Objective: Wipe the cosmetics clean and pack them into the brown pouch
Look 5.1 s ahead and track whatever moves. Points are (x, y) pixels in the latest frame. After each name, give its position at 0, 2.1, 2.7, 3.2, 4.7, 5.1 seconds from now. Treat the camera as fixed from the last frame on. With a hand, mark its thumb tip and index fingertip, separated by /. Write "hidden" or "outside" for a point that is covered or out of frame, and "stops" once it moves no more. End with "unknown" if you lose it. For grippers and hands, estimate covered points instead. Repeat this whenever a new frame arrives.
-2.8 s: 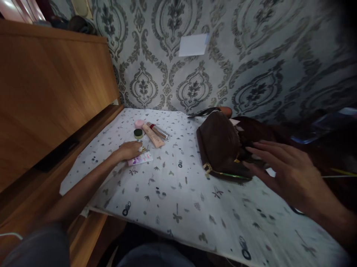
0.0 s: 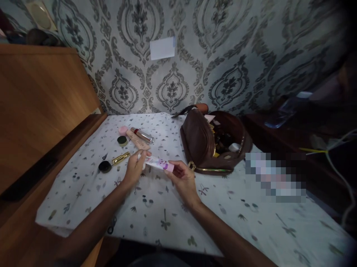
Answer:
white tissue: (142, 160) (185, 166) hidden hidden hidden hidden
white and purple tube with pink cap: (160, 164) (214, 172) (269, 131) (247, 133) (284, 125) (245, 132)
left hand: (145, 150)/(150, 156) (186, 144)/(189, 157) (215, 152)/(226, 144) (213, 153)/(229, 142) (210, 134)/(209, 137) (208, 136)/(209, 138)
right hand: (164, 170)/(168, 163) (239, 187)/(243, 175) (278, 136)/(274, 128) (252, 132)/(247, 132) (296, 126)/(291, 124) (252, 131)/(247, 134)

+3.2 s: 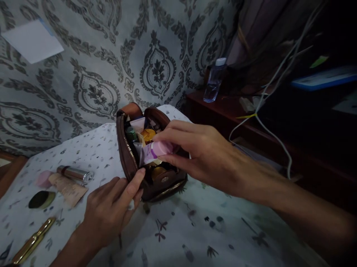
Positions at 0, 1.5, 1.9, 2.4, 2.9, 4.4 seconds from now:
white and purple tube with pink cap: (156, 151) (185, 133) (156, 149) (146, 153) (141, 151) (135, 153)
left hand: (136, 188)/(147, 168) (136, 153)/(141, 151) (136, 153)/(141, 153) unknown
right hand: (157, 151)/(156, 150) (195, 132)/(192, 127) (161, 144)/(160, 149) (149, 155)/(147, 152) (143, 154)/(136, 145) (163, 197)/(161, 189)

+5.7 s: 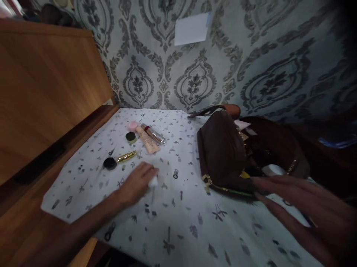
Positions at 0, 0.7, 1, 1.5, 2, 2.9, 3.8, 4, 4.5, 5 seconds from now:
white tissue: (153, 181) (145, 159) (145, 162) (146, 166) (153, 171) (146, 170) (142, 172) (145, 178) (151, 172) (144, 173)
gold mascara tube: (127, 156) (142, 168) (150, 175) (154, 170) (163, 161) (156, 172) (159, 167) (160, 171) (155, 169) (163, 172)
left hand: (145, 177)/(160, 170) (147, 160)/(149, 154) (149, 153)/(151, 156) (147, 153)/(155, 151) (162, 171)/(166, 164) (154, 157)/(155, 165) (149, 155)/(153, 165) (157, 167)/(160, 170) (159, 169)/(158, 155) (149, 156)/(150, 165)

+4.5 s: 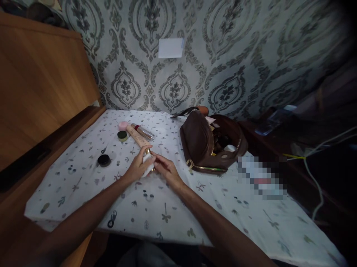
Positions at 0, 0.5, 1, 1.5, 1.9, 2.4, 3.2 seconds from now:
white tissue: (148, 161) (144, 161) (222, 166) (216, 172) (216, 173) (216, 174) (211, 175)
gold mascara tube: (151, 159) (160, 160) (257, 132) (230, 142) (227, 146) (228, 147) (243, 134)
left hand: (155, 156)/(153, 147) (148, 146)/(147, 155) (231, 170)/(230, 155) (222, 173)/(230, 160) (221, 176)/(229, 161) (220, 177)/(229, 161) (212, 180)/(220, 161)
right hand: (153, 162)/(150, 154) (161, 168)/(162, 162) (260, 136)/(270, 134) (232, 142)/(232, 140) (228, 146)/(226, 144) (231, 149)/(231, 150) (245, 136)/(241, 135)

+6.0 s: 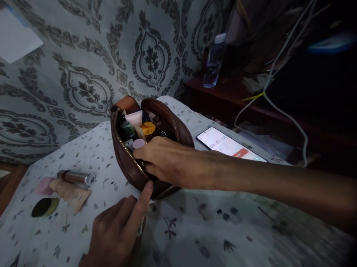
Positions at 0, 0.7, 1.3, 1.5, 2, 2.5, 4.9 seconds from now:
white tissue: (142, 225) (146, 223) (149, 221) (151, 221) (150, 220) (152, 215) (150, 220)
left hand: (127, 215)/(150, 183) (133, 213)/(154, 188) (137, 212)/(155, 189) (138, 213)/(154, 189) (139, 211)/(154, 188) (141, 211)/(153, 187) (148, 214)/(152, 185)
right hand: (149, 164)/(145, 171) (149, 161)/(145, 171) (152, 162)/(149, 170) (149, 165)/(151, 172) (163, 159)/(165, 172) (146, 163)/(145, 169) (199, 184)/(171, 186)

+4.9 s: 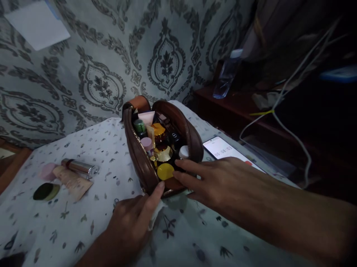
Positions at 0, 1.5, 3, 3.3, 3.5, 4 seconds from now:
white tissue: (156, 214) outside hidden hidden (59, 230) (64, 237)
small round pink container: (49, 171) (49, 171) (48, 167) (65, 195) (84, 227) (89, 232)
left hand: (152, 210)/(161, 182) outside (46, 166)/(43, 171) unknown
right hand: (205, 187)/(177, 186) (108, 266)/(108, 250) outside outside/(61, 246) (75, 263)/(74, 215) (75, 261)/(77, 223)

